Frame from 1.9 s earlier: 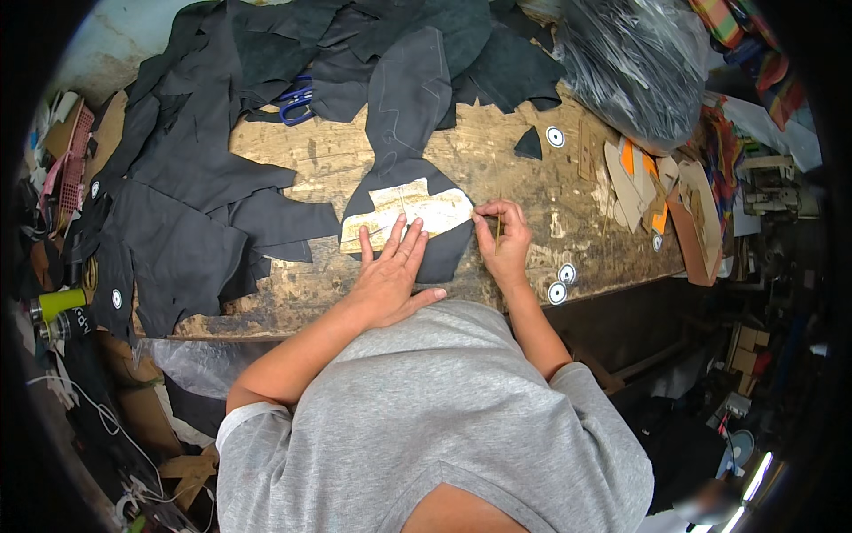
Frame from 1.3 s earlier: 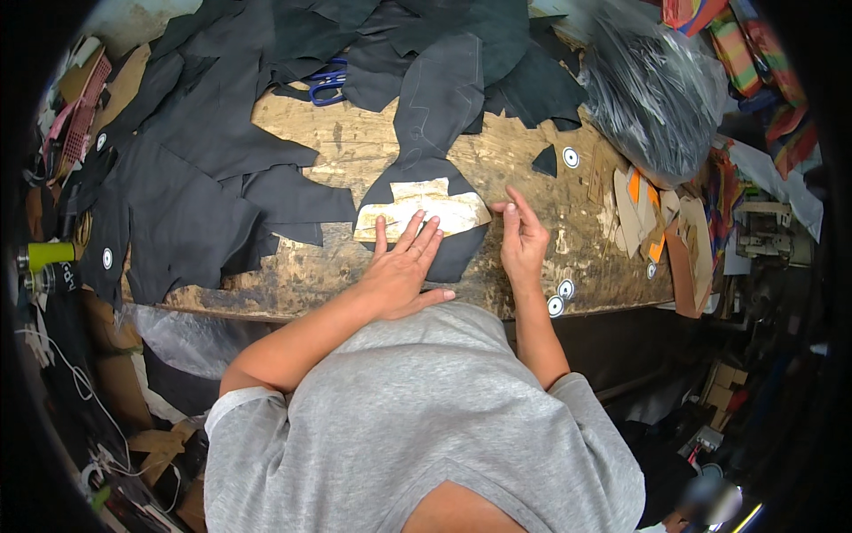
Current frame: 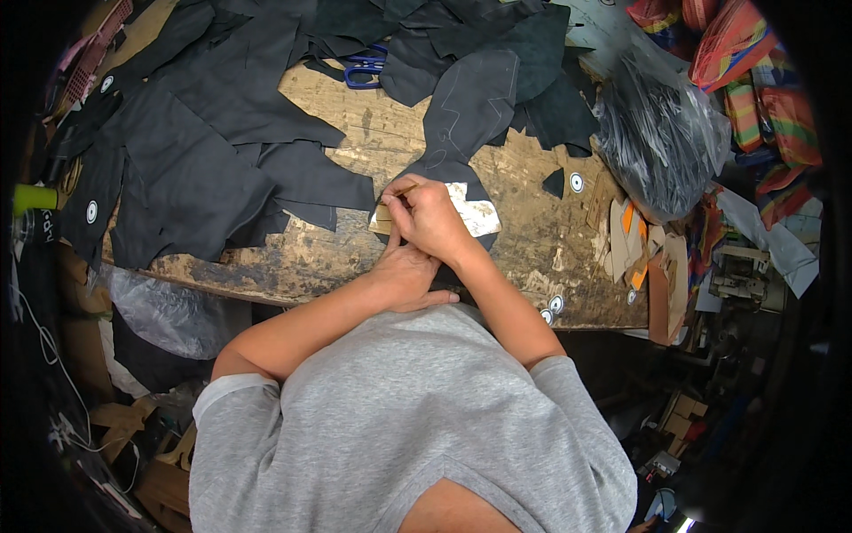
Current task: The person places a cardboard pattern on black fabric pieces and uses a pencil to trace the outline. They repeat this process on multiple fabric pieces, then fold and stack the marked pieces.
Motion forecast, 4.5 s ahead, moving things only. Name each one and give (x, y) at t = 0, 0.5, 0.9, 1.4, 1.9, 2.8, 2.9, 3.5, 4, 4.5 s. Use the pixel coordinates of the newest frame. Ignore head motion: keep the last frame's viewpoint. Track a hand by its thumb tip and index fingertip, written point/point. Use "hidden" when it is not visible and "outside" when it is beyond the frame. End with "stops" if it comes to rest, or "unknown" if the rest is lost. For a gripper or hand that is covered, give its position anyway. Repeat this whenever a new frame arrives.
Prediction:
large notched cardboard pattern: (453, 208) (418, 209) (419, 210) (426, 205) (432, 204) (435, 203) (435, 203) (432, 218) (431, 215) (425, 217)
thin marking pencil: (398, 195) (433, 177) (434, 170) (487, 181) (499, 198) (508, 208) (507, 214) hidden hidden (454, 225)
left hand: (454, 301)/(448, 240) (456, 298)/(446, 230) (450, 298)/(444, 231) (447, 305)/(442, 231) (439, 306)/(439, 229) (453, 288)/(464, 224) (452, 287)/(464, 223) (496, 206)/(461, 216) (505, 203)/(466, 214) (502, 194)/(462, 215)
right hand: (386, 203)/(388, 205) (423, 179)/(428, 186) (419, 173)/(424, 181) (472, 178)/(470, 179) (486, 195)/(486, 198) (494, 200)/(493, 202) (498, 207)/(497, 210) (442, 249)/(444, 243) (402, 236)/(408, 234) (438, 233)/(439, 234)

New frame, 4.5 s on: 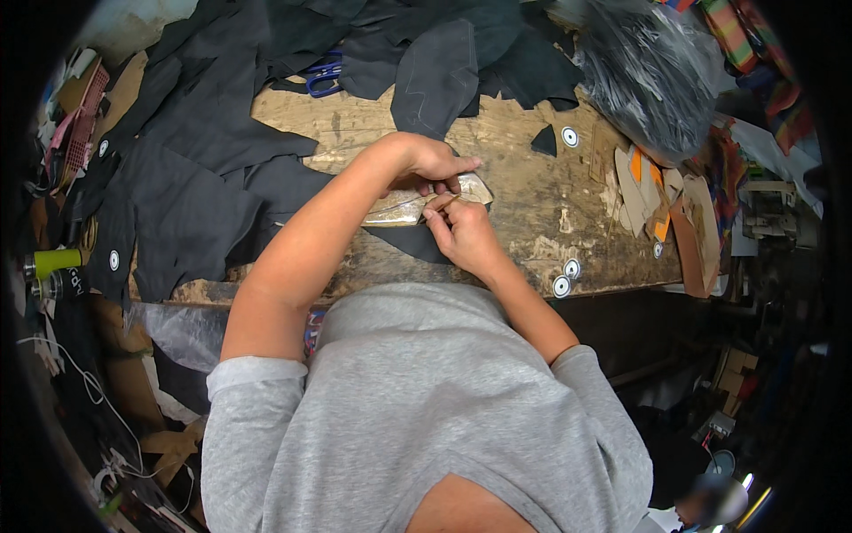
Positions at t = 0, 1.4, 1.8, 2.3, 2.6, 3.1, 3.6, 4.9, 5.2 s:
large notched cardboard pattern: (415, 203) (412, 199) (419, 200) (425, 198) (415, 187) (333, 173) (428, 225) (645, 188) (645, 188)
thin marking pencil: (443, 205) (450, 191) (476, 209) (498, 204) (509, 201) (508, 198) (525, 209) (500, 172) (489, 171)
hourglass-shaped black fabric piece: (423, 127) (423, 127) (423, 127) (423, 127) (423, 127) (423, 127) (423, 127) (369, 159) (366, 157)
left hand: (486, 164)/(456, 194) (471, 157)/(445, 188) (468, 162)/(443, 193) (472, 169)/(447, 195) (399, 213)/(378, 174) (305, 190)/(291, 181) (396, 229)/(395, 207) (344, 165)/(341, 159) (341, 165)/(335, 149)
right hand: (428, 216)/(431, 217) (426, 202)/(429, 199) (443, 213)/(445, 210) (505, 186)/(506, 185) (481, 203)/(484, 209) (474, 205)/(476, 205) (475, 217)/(470, 202) (472, 169)/(479, 156) (470, 171)/(477, 156)

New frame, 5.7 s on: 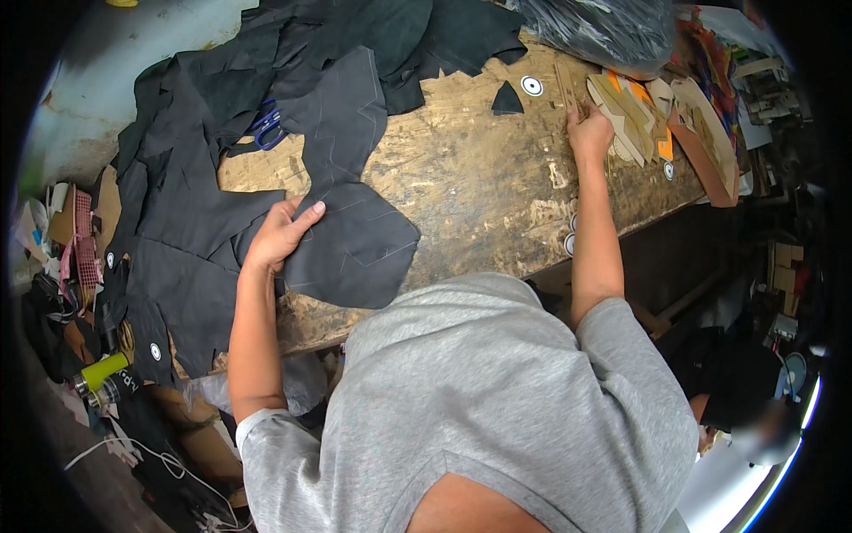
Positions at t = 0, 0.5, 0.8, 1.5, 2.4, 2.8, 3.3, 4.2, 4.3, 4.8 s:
thin marking pencil: (434, 166) (434, 166) (434, 166) (434, 166) (434, 166) (434, 166) (411, 150) (405, 189) (403, 189) (374, 141)
hourglass-shaped black fabric piece: (337, 189) (304, 161) (339, 208) (332, 210) (322, 209) stops
narrow cardboard strip pattern: (566, 91) (545, 97) (518, 116) (500, 128) (498, 149) stops
left hand: (323, 205)/(327, 201) (308, 183)/(288, 159) (362, 225)/(352, 223) (362, 248)/(348, 242) (408, 207)/(401, 166) (414, 202)/(395, 161) (417, 205)/(395, 161) (420, 232)/(395, 158) (419, 221)/(394, 156) (409, 198)/(397, 158)
right hand: (572, 111)/(586, 105) (555, 118)/(563, 115) (541, 143)/(538, 132) (535, 149)/(524, 143) (426, 180)/(417, 162) (423, 164)/(417, 143) (406, 147)/(413, 121) (413, 194)/(418, 193) (411, 192)/(415, 190) (387, 143)/(389, 141)

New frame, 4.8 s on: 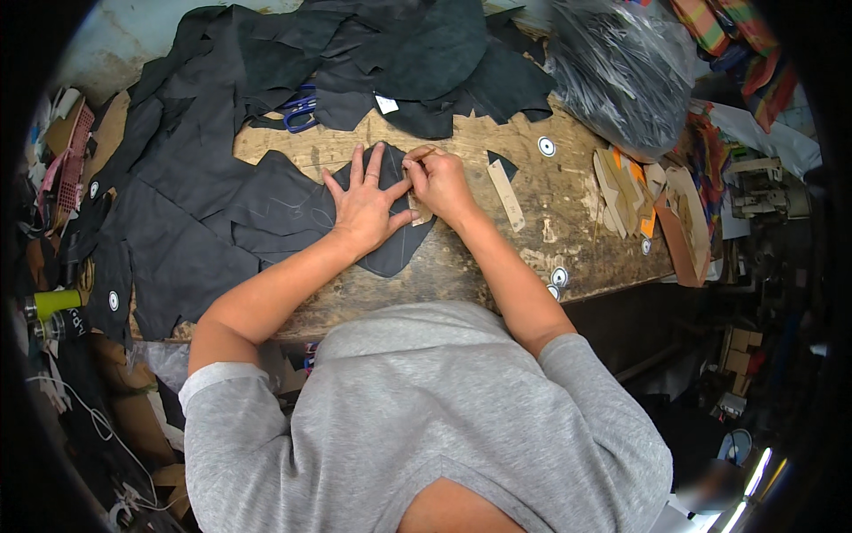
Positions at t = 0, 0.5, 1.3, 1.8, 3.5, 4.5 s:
thin marking pencil: (421, 157) (439, 162) (434, 227) (448, 213) (443, 185) hidden
hourglass-shaped black fabric piece: (322, 211) (322, 211) (322, 211) (322, 211) (322, 211) (395, 200)
small cardboard pattern: (419, 209) (418, 194) (419, 190) (419, 194) (390, 250) (340, 242)
left hand: (412, 219)/(410, 179) (414, 220)/(408, 185) (410, 216)/(409, 184) (414, 217)/(407, 184) (389, 274)/(383, 238) (334, 245)/(334, 237)
right hand: (408, 162)/(409, 161) (424, 163)/(425, 162) (416, 226)/(417, 220) (431, 218)/(435, 214) (428, 184)/(435, 186) (487, 183)/(495, 169)

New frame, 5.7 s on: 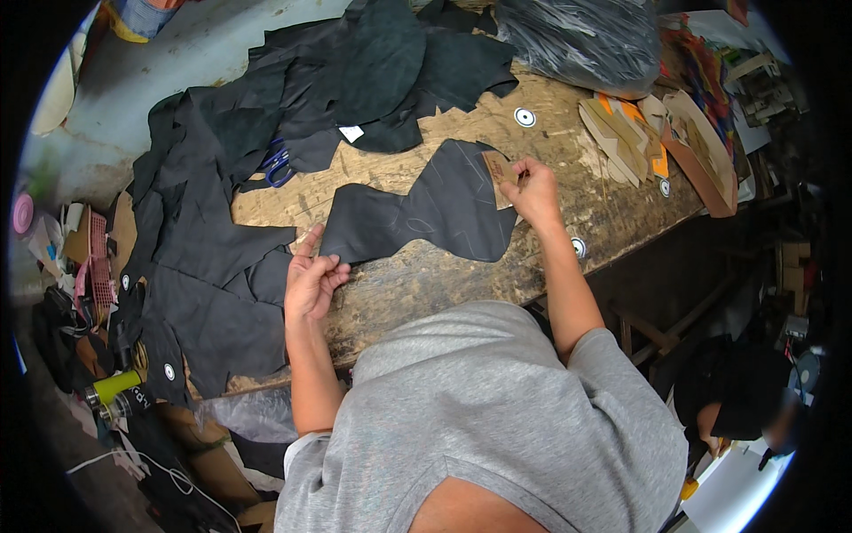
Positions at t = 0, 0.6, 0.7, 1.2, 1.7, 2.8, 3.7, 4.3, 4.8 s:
hourglass-shaped black fabric piece: (413, 213) (382, 218) (354, 225) (311, 181) (321, 191) hidden hidden hidden hidden
small cardboard pattern: (499, 179) (495, 186) (518, 177) (570, 136) (571, 136) (530, 144) stops
pointed black fabric piece: hidden hidden hidden hidden hidden (325, 190) (279, 193) stops
long black fabric piece: hidden hidden hidden hidden hidden hidden (371, 56) outside (424, 227)
dark fabric piece with white label: (383, 132) (383, 132) (383, 132) (383, 132) (377, 97) (371, 102) (378, 120) (338, 116) (338, 116)
left hand: (331, 254)/(319, 227) (287, 256)/(280, 227) (260, 251)/(253, 223) (305, 120)/(277, 76) (329, 67)/(329, 47) (255, 184)/(250, 165) (358, 89)/(317, 82) outside (297, 246)/(309, 237)
right hand: (503, 183)/(512, 174) (501, 190)/(508, 182) (518, 183)/(525, 177) (562, 143)/(571, 141) (557, 147)/(565, 146) (530, 151)/(536, 143) (525, 154)/(530, 144) stops

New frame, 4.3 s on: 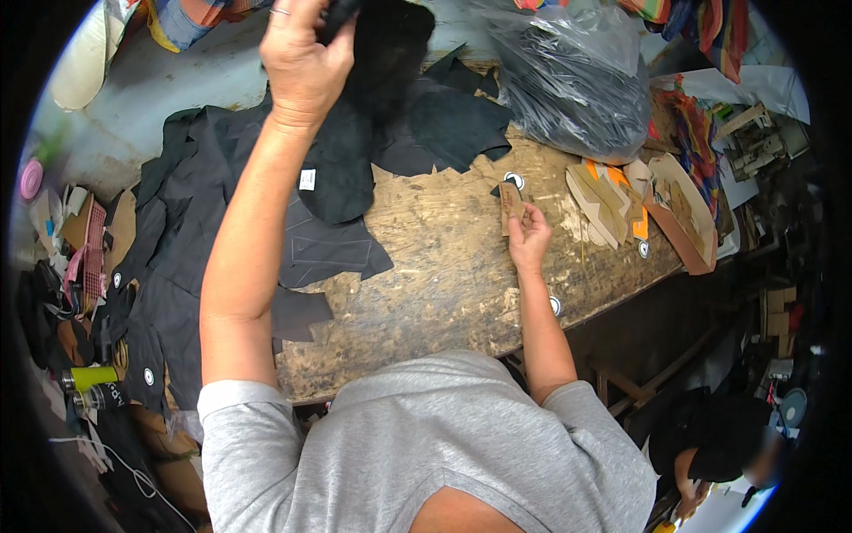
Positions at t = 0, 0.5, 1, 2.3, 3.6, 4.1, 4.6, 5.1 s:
thin marking pencil: hidden (524, 211) hidden (496, 248) (438, 220) (478, 251) (508, 275) hidden
small cardboard pattern: (513, 208) (512, 204) (521, 205) (487, 212) (403, 183) (412, 317) (471, 263) (459, 263)
long black fabric piece: (379, 53) (410, 277) (409, 276) (413, 266) (301, 243) (274, 228) stops
rounded black fabric piece: hidden hidden hidden hidden hidden (384, 269) (376, 277) (294, 236)
left hand: (346, 19)/outside (290, 280)/(303, 273) (316, 279)/(308, 257) (336, 306)/(317, 272) (312, 255)/(338, 236) (346, 258)/(364, 249) (339, 270)/(337, 255) (254, 226)/(239, 225)
right hand: (512, 213)/(517, 203) (512, 211)/(518, 200) (526, 207)/(526, 198) (489, 223)/(498, 213) (429, 198)/(424, 190) (441, 322)/(443, 311) (478, 268)/(476, 256) (466, 268)/(465, 251)

